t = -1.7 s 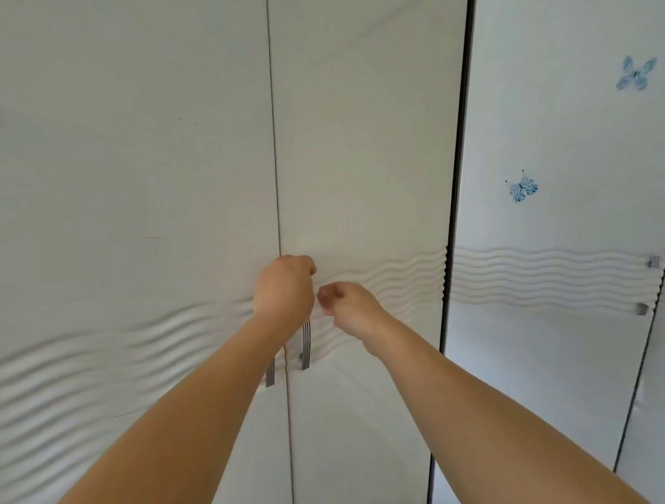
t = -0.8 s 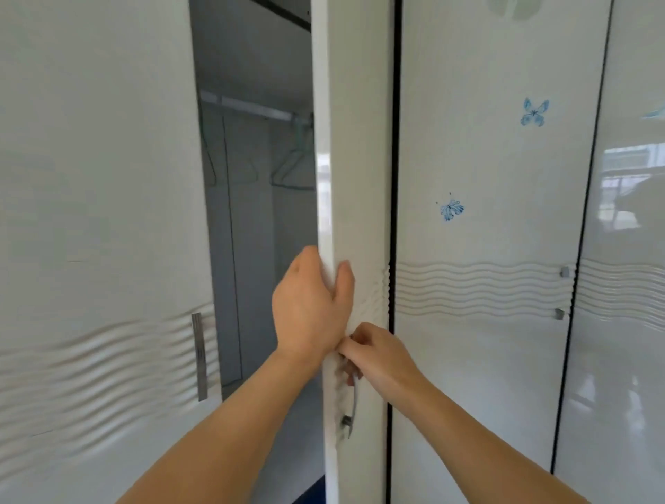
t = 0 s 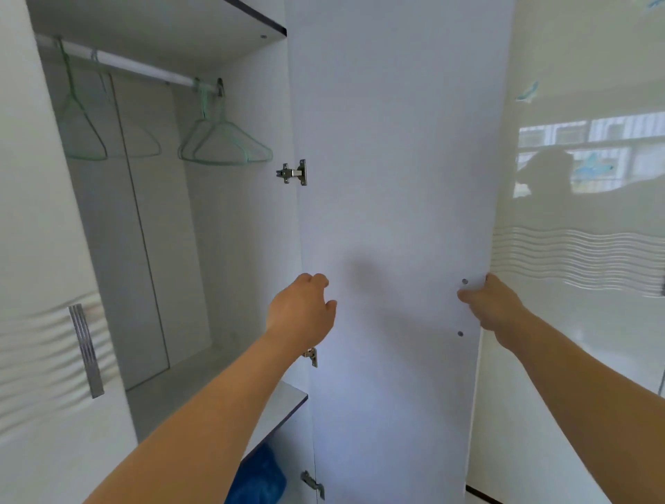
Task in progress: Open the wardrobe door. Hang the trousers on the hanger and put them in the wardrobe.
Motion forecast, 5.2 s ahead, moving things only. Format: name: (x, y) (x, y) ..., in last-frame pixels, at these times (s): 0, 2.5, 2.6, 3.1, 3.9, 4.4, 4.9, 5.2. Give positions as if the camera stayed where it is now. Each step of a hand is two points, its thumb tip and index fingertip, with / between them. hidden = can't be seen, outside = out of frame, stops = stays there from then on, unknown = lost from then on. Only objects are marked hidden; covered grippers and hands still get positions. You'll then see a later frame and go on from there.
white wardrobe door: (393, 244) (379, 238) stops
left hand: (332, 292)/(324, 273) outside/(583, 485) outside/(603, 497) outside outside outside outside outside
right hand: (461, 293)/(468, 285) (654, 469)/(649, 501) outside outside outside outside outside outside

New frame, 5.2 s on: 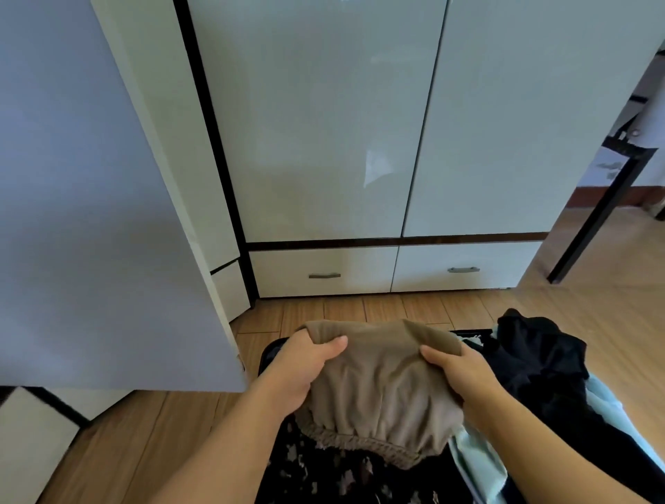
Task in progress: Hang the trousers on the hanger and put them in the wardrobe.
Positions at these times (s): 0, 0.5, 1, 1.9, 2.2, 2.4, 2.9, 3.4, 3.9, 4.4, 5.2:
left hand: (348, 338)/(353, 332) outside unknown
right hand: (419, 347)/(423, 340) outside unknown

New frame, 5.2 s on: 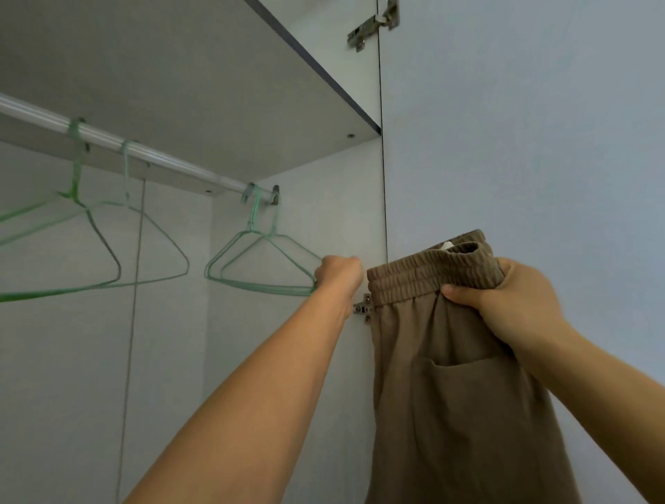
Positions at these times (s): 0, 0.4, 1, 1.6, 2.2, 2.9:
brown trousers: (457, 385) (442, 359) (459, 369) (564, 490) hidden hidden
mint green wire hanger: (283, 255) (286, 253) (279, 234) (314, 284) outside hidden
left hand: (353, 260)/(340, 266) (358, 274)/(338, 274) (326, 241)/(334, 239) (399, 345)/(413, 349) unknown
right hand: (439, 286)/(457, 281) (429, 280)/(446, 275) (437, 285)/(455, 280) (549, 360)/(544, 327) outside unknown

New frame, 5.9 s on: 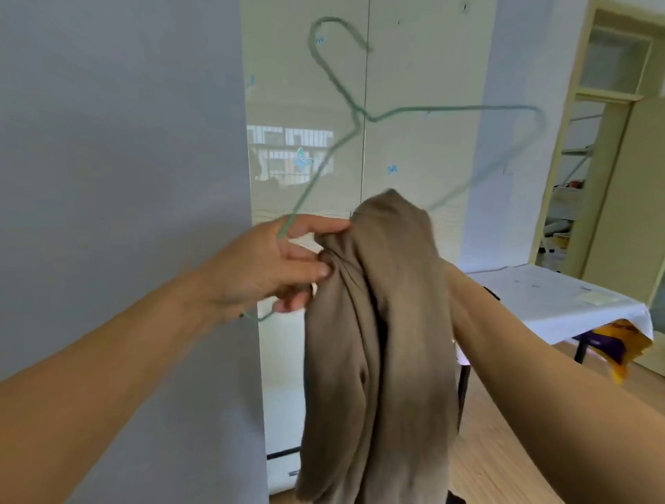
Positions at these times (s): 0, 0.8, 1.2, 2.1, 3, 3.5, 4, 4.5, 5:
brown trousers: (379, 353) (398, 379) (371, 386) (342, 386) (372, 400) (342, 405) (375, 392) (344, 395) (323, 385)
mint green wire hanger: (384, 166) (346, 276) (365, 273) (342, 232) (350, 247) (342, 231) (377, 224) (384, 242) (328, 222)
left hand: (326, 281)/(353, 233) (314, 338)/(322, 268) (326, 355)/(353, 293) (256, 265)/(275, 268) (247, 241)/(265, 246) (256, 248)/(273, 251) (228, 249)/(233, 256) (298, 230)/(297, 253) (240, 222)/(245, 240)
right hand: (384, 252)/(388, 252) (391, 257)/(382, 257) (376, 263)/(367, 258) (365, 259)/(363, 261) (321, 285)/(319, 297) (311, 285)/(311, 292) (324, 245)/(360, 279) (286, 260)/(304, 283) (392, 247)/(408, 251)

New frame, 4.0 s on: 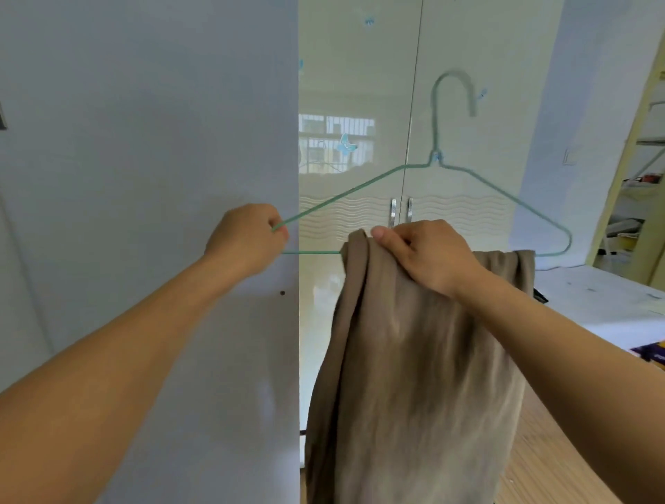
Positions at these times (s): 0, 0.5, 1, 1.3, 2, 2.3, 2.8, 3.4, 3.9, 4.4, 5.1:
brown trousers: (416, 374) (384, 370) (361, 362) (349, 356) (355, 365) (383, 366) (412, 366) (278, 300) (13, 242) outside outside
mint green wire hanger: (426, 208) (434, 225) (374, 205) (366, 209) (366, 206) (374, 207) (384, 199) (238, 130) outside outside outside
left hand: (279, 226)/(282, 234) (347, 210)/(345, 232) (290, 201)/(294, 219) (277, 211)/(282, 229) (280, 206)/(282, 224) (279, 200)/(284, 221) (274, 189)/(281, 209) (73, 101)/(95, 127) outside outside outside
right hand: (372, 226)/(405, 262) (332, 240)/(349, 262) (438, 234)/(455, 239) (469, 230)/(462, 223) (366, 259)/(385, 266) (343, 271)/(337, 252) (321, 211)/(332, 231) (356, 139)/(353, 163) (176, 92)/(177, 115) (22, 61)/(45, 108) (27, 67)/(68, 114)

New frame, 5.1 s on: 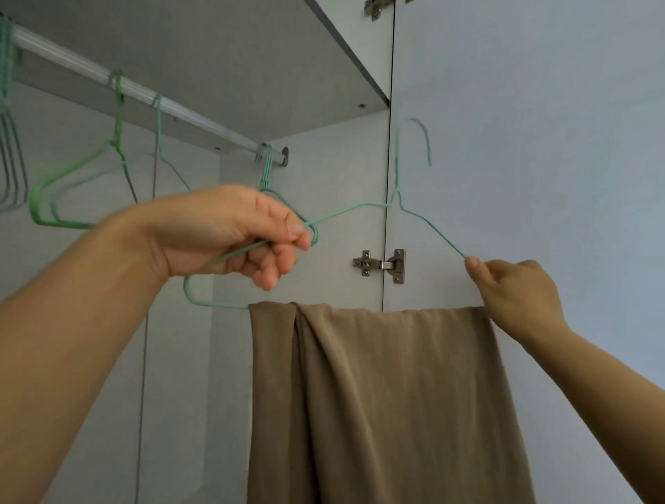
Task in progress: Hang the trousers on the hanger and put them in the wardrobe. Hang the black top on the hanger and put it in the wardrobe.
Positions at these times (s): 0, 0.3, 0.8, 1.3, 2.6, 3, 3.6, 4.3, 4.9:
brown trousers: (384, 405) (431, 481) outside (503, 472) (274, 301) (273, 325) (407, 476) hidden hidden
mint green wire hanger: (374, 255) (409, 264) (434, 282) (453, 280) (283, 197) (286, 214) hidden hidden hidden
bunch of green wire hangers: (275, 200) (275, 200) (275, 200) (275, 200) (242, 213) (250, 218) hidden hidden hidden
left hand: (304, 234)/(307, 250) (382, 228)/(421, 223) (536, 286)/(546, 280) (403, 233)/(406, 233) (293, 232)/(293, 236) (290, 242)/(298, 239) (581, 414)/(551, 381) unknown
right hand: (471, 251)/(475, 281) (442, 259)/(445, 278) (541, 308)/(527, 333) (550, 254)/(548, 284) (325, 186)/(329, 200) (343, 217)/(342, 218) (583, 382)/(563, 378) unknown

